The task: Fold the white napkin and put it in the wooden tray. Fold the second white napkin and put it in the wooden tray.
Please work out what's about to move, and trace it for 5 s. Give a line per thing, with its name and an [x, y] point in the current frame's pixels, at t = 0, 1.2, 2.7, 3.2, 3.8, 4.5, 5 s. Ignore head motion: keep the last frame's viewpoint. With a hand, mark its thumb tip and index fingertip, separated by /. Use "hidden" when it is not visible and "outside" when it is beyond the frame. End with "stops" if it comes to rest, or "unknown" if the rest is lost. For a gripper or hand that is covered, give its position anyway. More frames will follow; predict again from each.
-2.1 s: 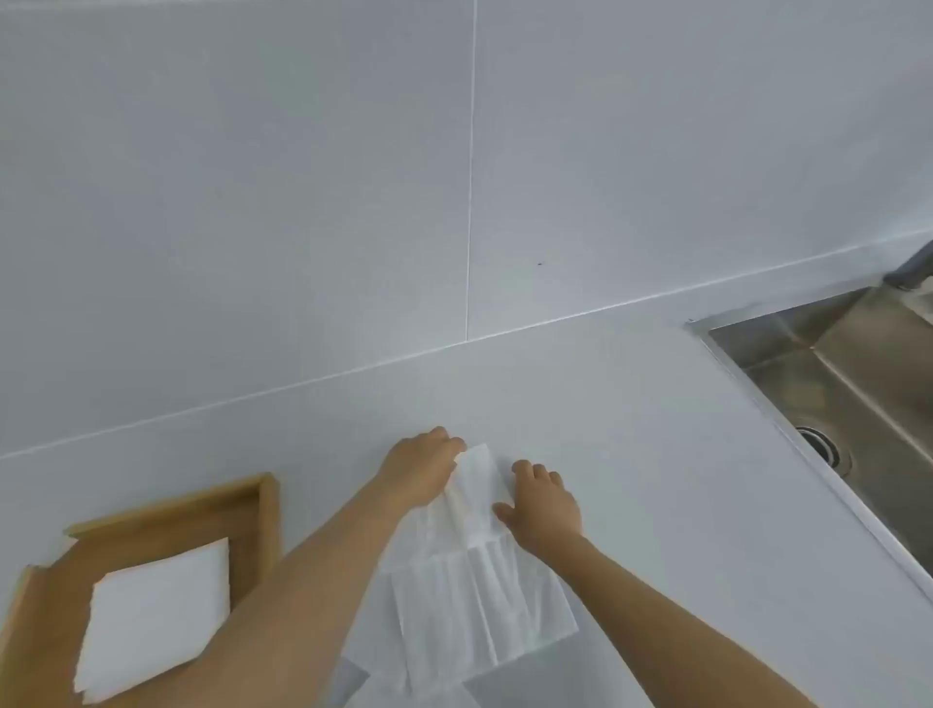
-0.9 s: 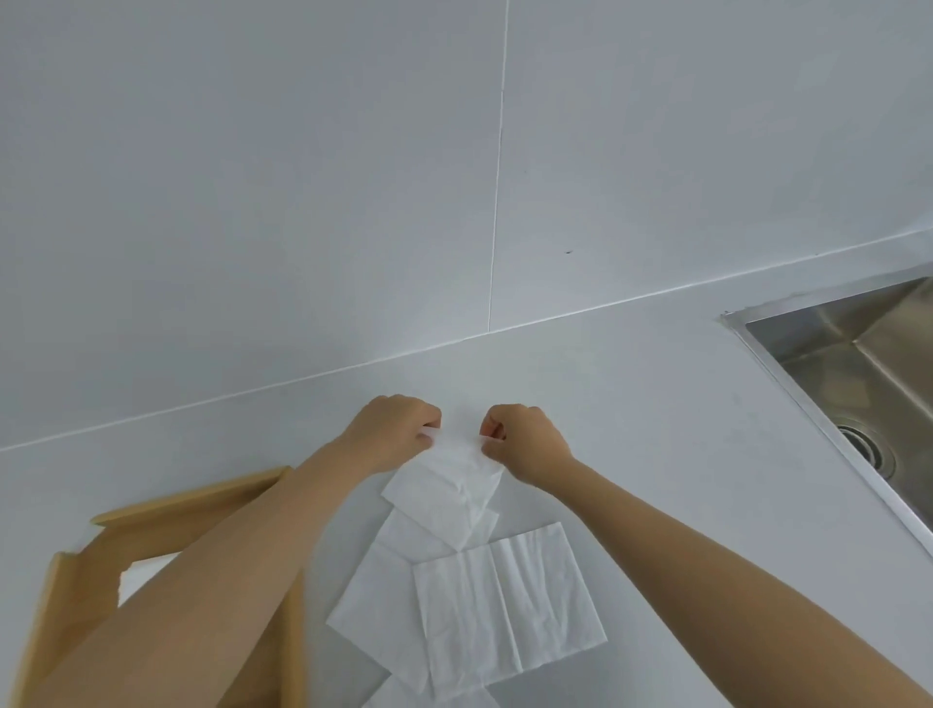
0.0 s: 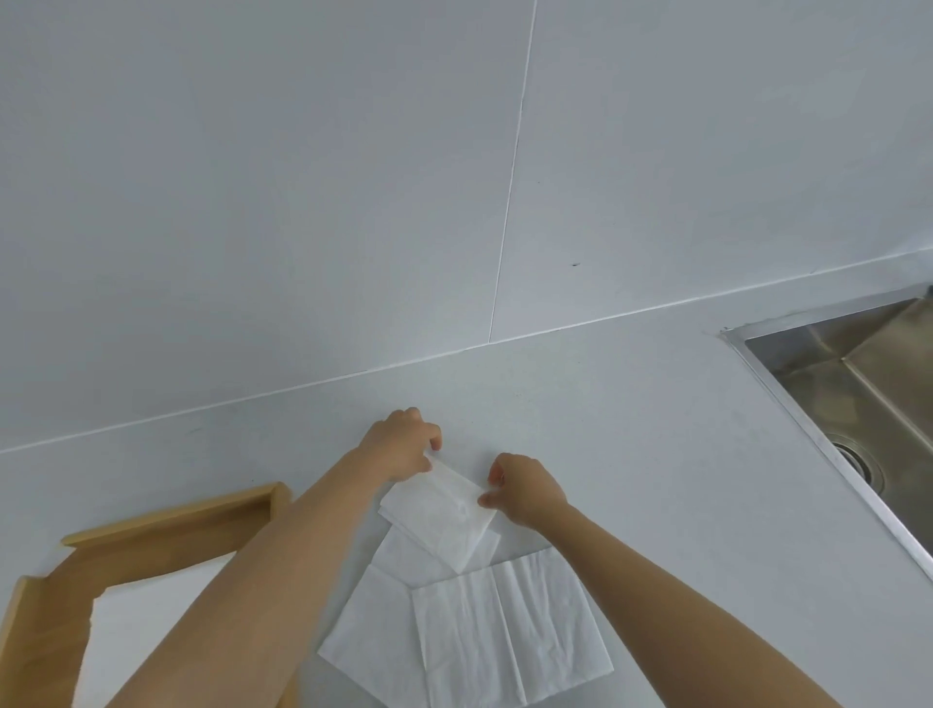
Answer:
white napkin: [437, 512] [179, 602] [149, 644] stops
white napkin: [510, 635] [510, 635] [510, 635] [510, 635] [527, 671] [519, 628] [496, 639]
left hand: [429, 455]/[436, 441] [115, 575]/[84, 589] [150, 597]/[148, 543] [444, 576]/[454, 532] [541, 555]/[591, 556] [494, 511]/[486, 529] [449, 612]/[445, 597]
right hand: [481, 494]/[489, 479] [247, 539]/[236, 548] [268, 577]/[267, 512] [508, 578]/[518, 512] [570, 650]/[587, 632] [589, 567]/[580, 564] [525, 672]/[525, 644]

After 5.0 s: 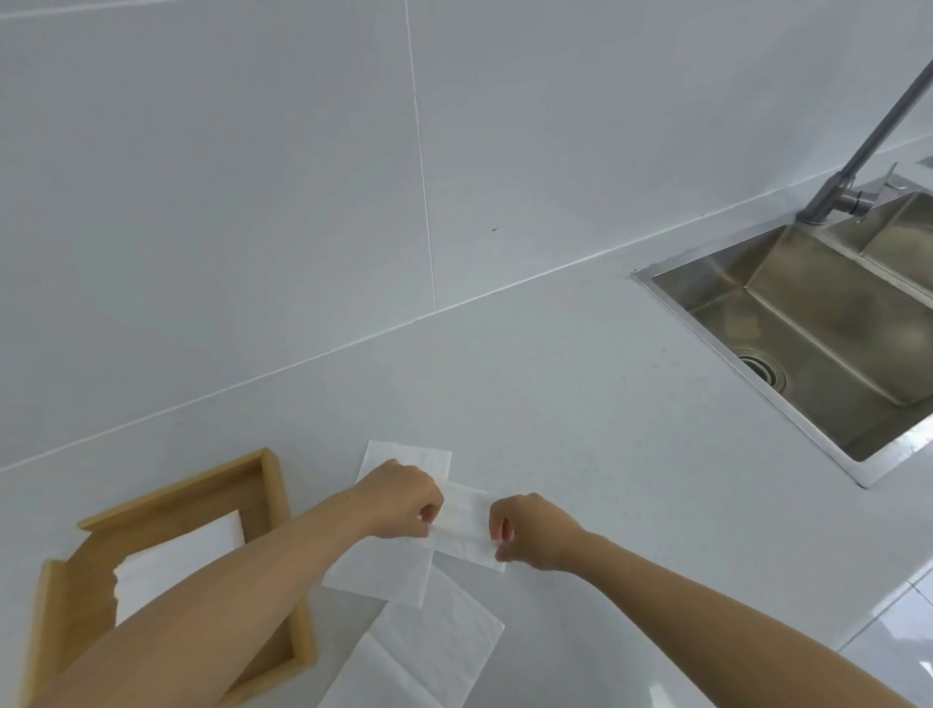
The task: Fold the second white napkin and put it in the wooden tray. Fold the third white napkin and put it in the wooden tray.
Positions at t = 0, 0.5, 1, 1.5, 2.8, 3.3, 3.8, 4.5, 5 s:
white napkin: [465, 526] [465, 520] [455, 522] [259, 552] [167, 590] [159, 592] stops
white napkin: [386, 552] [386, 552] [386, 552] [386, 552] [386, 552] [386, 552] [387, 521] [380, 526] [383, 545]
left hand: [427, 520]/[424, 513] [457, 483]/[459, 459] [436, 485]/[437, 483] [245, 519]/[214, 518] [164, 556]/[158, 510] [351, 458]/[368, 419] [370, 441]/[388, 432] [348, 476]/[350, 481] [357, 546]/[363, 518]
right hand: [495, 551]/[494, 535] [497, 498]/[509, 472] [493, 505]/[497, 497] [328, 497]/[330, 484] [231, 540]/[234, 508] [421, 466]/[421, 430] [440, 458]/[440, 454] [420, 476]/[414, 467] [411, 538]/[417, 513]

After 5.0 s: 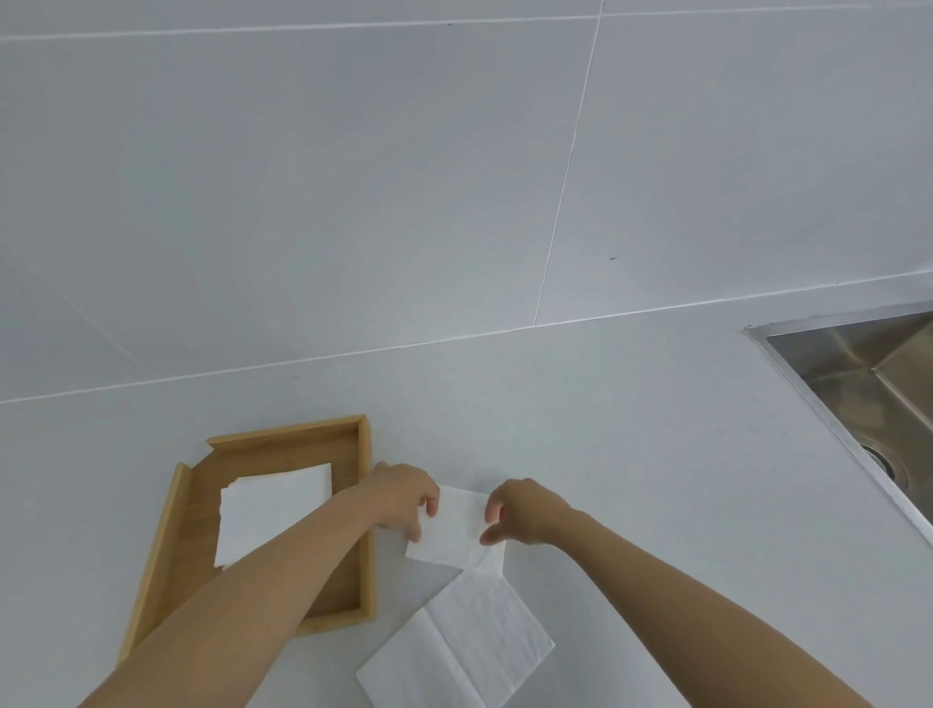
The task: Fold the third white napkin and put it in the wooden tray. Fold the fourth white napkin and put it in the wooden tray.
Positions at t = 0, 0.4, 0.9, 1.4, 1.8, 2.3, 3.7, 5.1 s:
white napkin: [458, 530] [459, 528] [449, 503] [276, 494] [261, 519] [272, 518] stops
white napkin: [456, 647] [456, 647] [456, 647] [456, 647] [456, 647] [456, 647] [461, 654] [469, 622]
left hand: [428, 525]/[435, 502] [445, 498]/[449, 468] [425, 479]/[429, 475] [264, 465]/[245, 453] [233, 506]/[221, 488] [242, 505]/[207, 477] [474, 569]/[492, 573] [458, 591]/[457, 547]
right hand: [479, 532]/[486, 511] [494, 504]/[500, 479] [493, 484]/[493, 478] [336, 454]/[342, 454] [310, 478]/[305, 481] [314, 485]/[307, 439] [527, 650]/[534, 656] [499, 618]/[509, 575]

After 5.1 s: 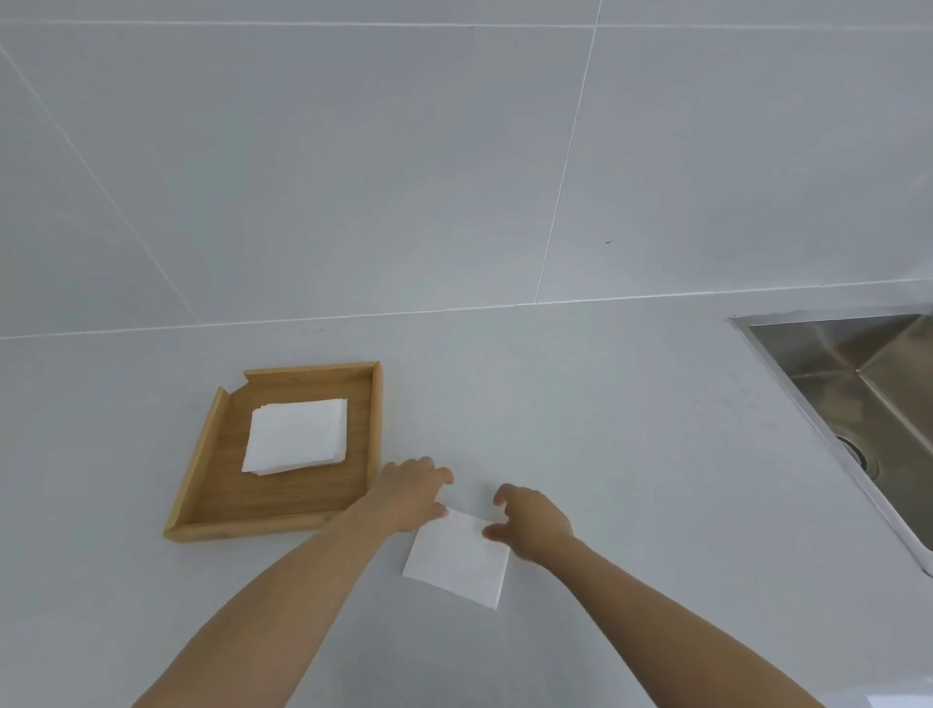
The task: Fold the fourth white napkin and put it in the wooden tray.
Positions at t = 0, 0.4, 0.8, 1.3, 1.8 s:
white napkin: [458, 558] [456, 568] [432, 493] [309, 435] [305, 442]
left hand: [448, 503]/[450, 473] [442, 525]/[443, 505] [406, 472]/[402, 472] [272, 408]/[260, 399] [262, 421]/[258, 421]
right hand: [482, 526]/[494, 498] [493, 546]/[497, 526] [472, 476]/[474, 472] [342, 407]/[345, 397] [338, 416]/[330, 416]

